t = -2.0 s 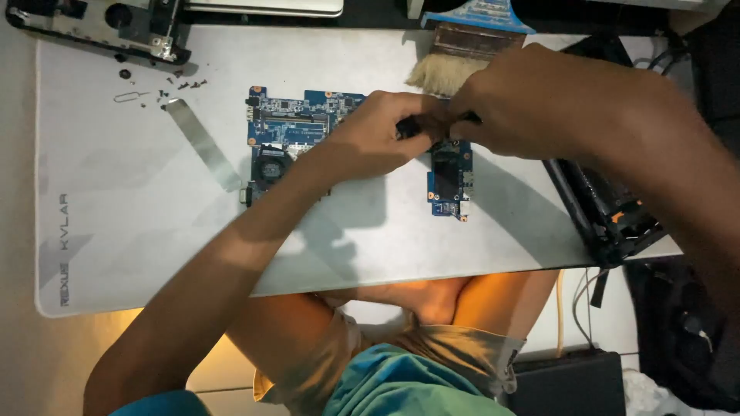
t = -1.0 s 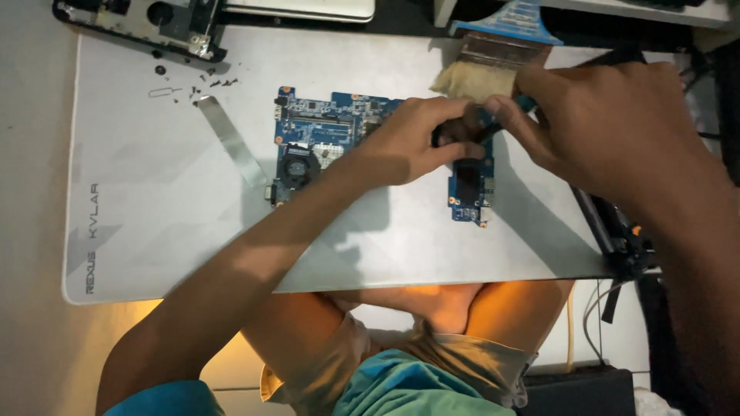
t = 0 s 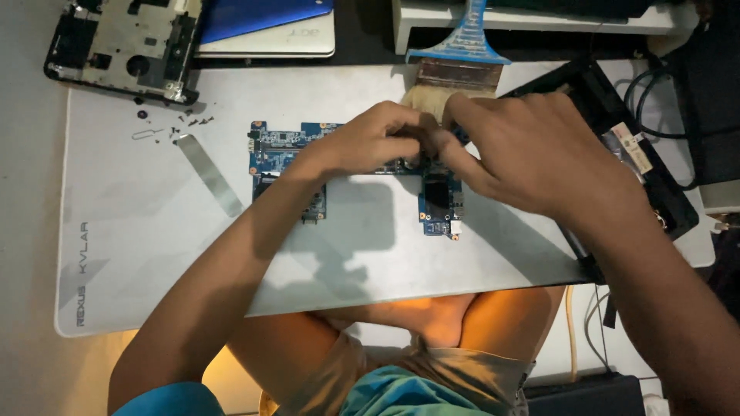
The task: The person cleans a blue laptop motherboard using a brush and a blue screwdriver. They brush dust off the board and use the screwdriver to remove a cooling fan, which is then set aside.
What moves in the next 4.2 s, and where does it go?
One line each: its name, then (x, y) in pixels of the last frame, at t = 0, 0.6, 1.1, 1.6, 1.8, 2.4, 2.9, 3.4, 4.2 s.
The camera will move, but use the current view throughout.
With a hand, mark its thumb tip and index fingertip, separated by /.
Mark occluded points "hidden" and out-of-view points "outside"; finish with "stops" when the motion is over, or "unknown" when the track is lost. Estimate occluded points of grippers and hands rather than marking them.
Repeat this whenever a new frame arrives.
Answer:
blue and black screwdriver: (458, 135) (451, 138) (436, 133) (440, 143) (441, 138) (460, 134) (451, 138) (461, 133) (450, 139)
left hand: (418, 152)/(443, 153) (422, 154)/(428, 150) (413, 164)/(412, 159) (419, 159)/(422, 163) (414, 161)/(431, 132) (420, 165)/(430, 148) (418, 154)/(430, 149) (422, 160)/(440, 154) (436, 163)/(433, 144)
right hand: (440, 140)/(466, 127) (452, 149)/(446, 130) (431, 133)/(451, 123) (429, 154)/(432, 127) (420, 135)/(443, 126) (432, 135)/(456, 119) (441, 161)/(432, 124) (446, 137)/(444, 122) (435, 161)/(434, 131)

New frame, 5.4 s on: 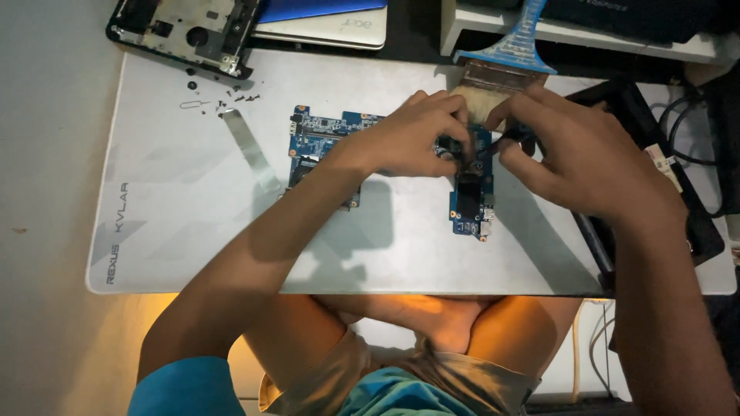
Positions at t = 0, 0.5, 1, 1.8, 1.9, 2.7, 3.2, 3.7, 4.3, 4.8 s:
blue and black screwdriver: (511, 136) (546, 104) (546, 92) (546, 99) (544, 102) (524, 113) (521, 113) (524, 113) (570, 74) (490, 163)
left hand: (458, 171)/(464, 167) (461, 171)/(461, 173) (464, 159)/(464, 166) (456, 156)/(444, 168) (455, 153)/(447, 167) (469, 170)/(465, 169) (472, 164)/(473, 160) (242, 123)/(244, 130) (454, 155)/(450, 148) (466, 179)/(474, 133)
right hand: (512, 151)/(496, 126) (550, 86)/(546, 85) (566, 73)/(561, 75) (562, 80)/(558, 84) (560, 80)/(556, 85) (527, 95)/(525, 102) (517, 101)/(515, 104) (515, 102)/(513, 106) (548, 78)/(556, 77) (482, 180)/(468, 157)

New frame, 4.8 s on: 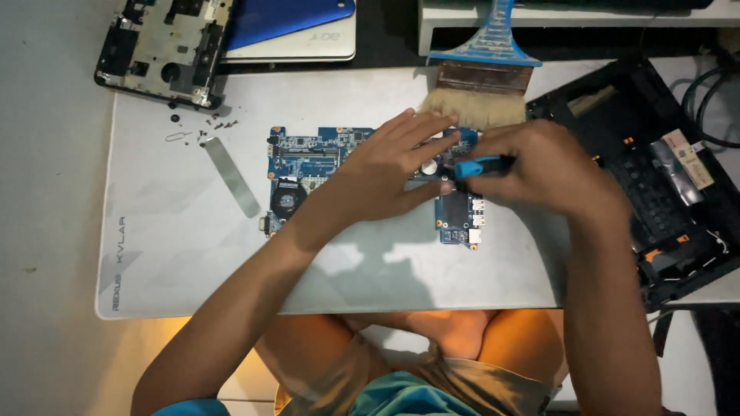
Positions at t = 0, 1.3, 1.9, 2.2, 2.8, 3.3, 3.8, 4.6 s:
blue and black screwdriver: (479, 168) (477, 133) (452, 153) (454, 152) (502, 82) (483, 103) (400, 92) (395, 122)
blue laptop motherboard: (373, 165) (373, 165) (373, 165) (373, 165) (378, 164) (405, 181) (411, 176) (419, 168)
small wireless card: hidden (429, 120) (278, 26) (270, 11) (271, 19) hidden hidden hidden
left hand: (452, 188)/(460, 137) (421, 130)/(418, 137) (275, 32)/(271, 35) (275, 29)/(271, 21) (377, 182)/(375, 133) (388, 139)/(393, 135) (364, 169)/(374, 156) (366, 135)/(376, 136)
right hand: (472, 187)/(455, 163) (442, 137)/(444, 138) (447, 157)/(442, 141) (448, 158)/(441, 142) (495, 89)/(497, 66) (489, 97)/(511, 65) (400, 79)/(403, 44) (394, 114)/(392, 77)

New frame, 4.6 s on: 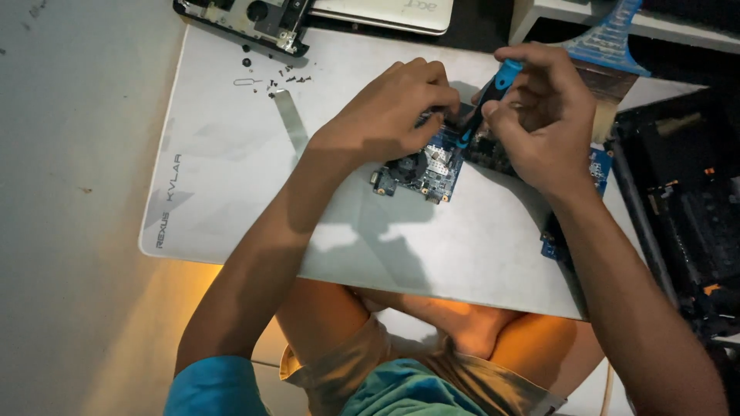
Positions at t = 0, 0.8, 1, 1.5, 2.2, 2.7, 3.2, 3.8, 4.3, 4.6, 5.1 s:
blue and black screwdriver: (487, 106) (480, 113) (479, 120) (477, 123) (482, 132) (482, 128) (483, 124) (481, 127) (487, 120) (476, 132) (490, 127)
left hand: (443, 115)/(452, 118) (446, 125)/(453, 116) (450, 161)/(460, 145) (452, 169)/(456, 163) (427, 140)/(454, 146) (435, 150)/(445, 155) (439, 159)/(451, 162) (438, 132)/(424, 129) (446, 123)/(444, 115) (440, 106)/(432, 103) (434, 109)/(433, 107)
right hand: (487, 97)/(500, 57) (480, 115)/(492, 73) (483, 127)/(488, 83) (467, 138)/(468, 112) (466, 140)/(502, 131) (484, 146)/(477, 127) (452, 134)/(490, 117) (462, 138)/(462, 110) (464, 113)/(464, 100) (476, 126)/(468, 114) (461, 125)/(486, 114)

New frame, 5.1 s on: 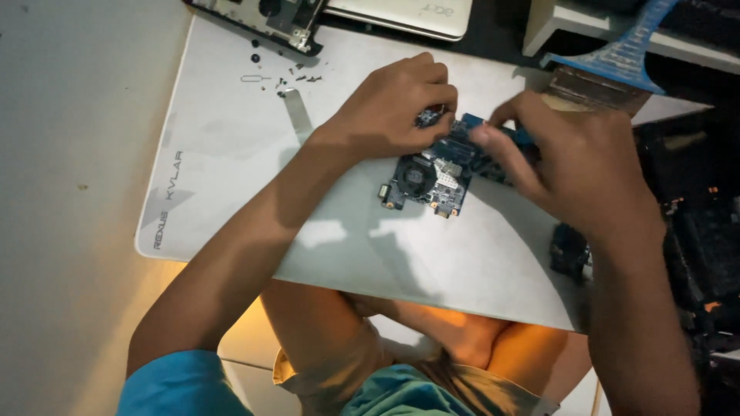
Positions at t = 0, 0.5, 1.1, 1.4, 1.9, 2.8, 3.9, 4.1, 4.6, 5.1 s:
blue and black screwdriver: (509, 139) (505, 144) (498, 142) (504, 142) (513, 137) (495, 127) (457, 135) (468, 122) (460, 138) (444, 135)
left hand: (448, 116)/(447, 113) (451, 169)/(461, 164) (442, 153)/(440, 162) (445, 148)/(434, 161) (444, 147)/(440, 154) (440, 146)/(433, 156) (431, 144)/(439, 145) (433, 150)/(434, 151) (435, 167)/(445, 145) (424, 163)/(430, 152)
right hand: (479, 135)/(504, 125) (500, 159)/(489, 127) (512, 163)/(490, 130) (523, 157)/(493, 122) (494, 138)/(497, 119) (484, 124)/(482, 111) (458, 149)/(429, 145) (462, 146)/(446, 133) (451, 150)/(495, 150) (452, 136)/(437, 143)

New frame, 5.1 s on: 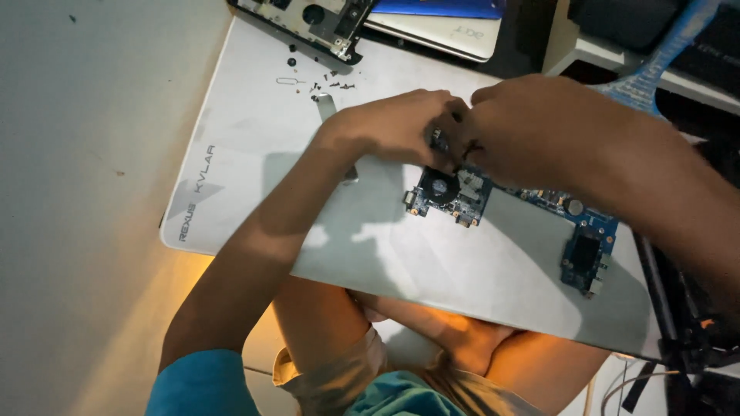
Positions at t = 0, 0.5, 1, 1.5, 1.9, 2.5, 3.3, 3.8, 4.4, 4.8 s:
blue and black screwdriver: (472, 148) (507, 140) (501, 141) (494, 142) (492, 141) (499, 140) (499, 140) (504, 138) stops
left hand: (451, 173)/(456, 163) (451, 169)/(458, 163) (450, 172)/(461, 168) (451, 172)/(467, 138) (448, 170)/(471, 131) (452, 171)/(460, 163) (455, 173)/(461, 161) (453, 175)/(459, 166) stops
right hand: (482, 149)/(463, 154) (477, 141)/(504, 150) (477, 132)/(504, 127) (486, 150)/(487, 147) (486, 158)/(479, 133) (488, 150)/(468, 123) (489, 158)/(482, 129) (491, 143)/(483, 119) (492, 144)/(485, 111) (502, 152)/(488, 118)

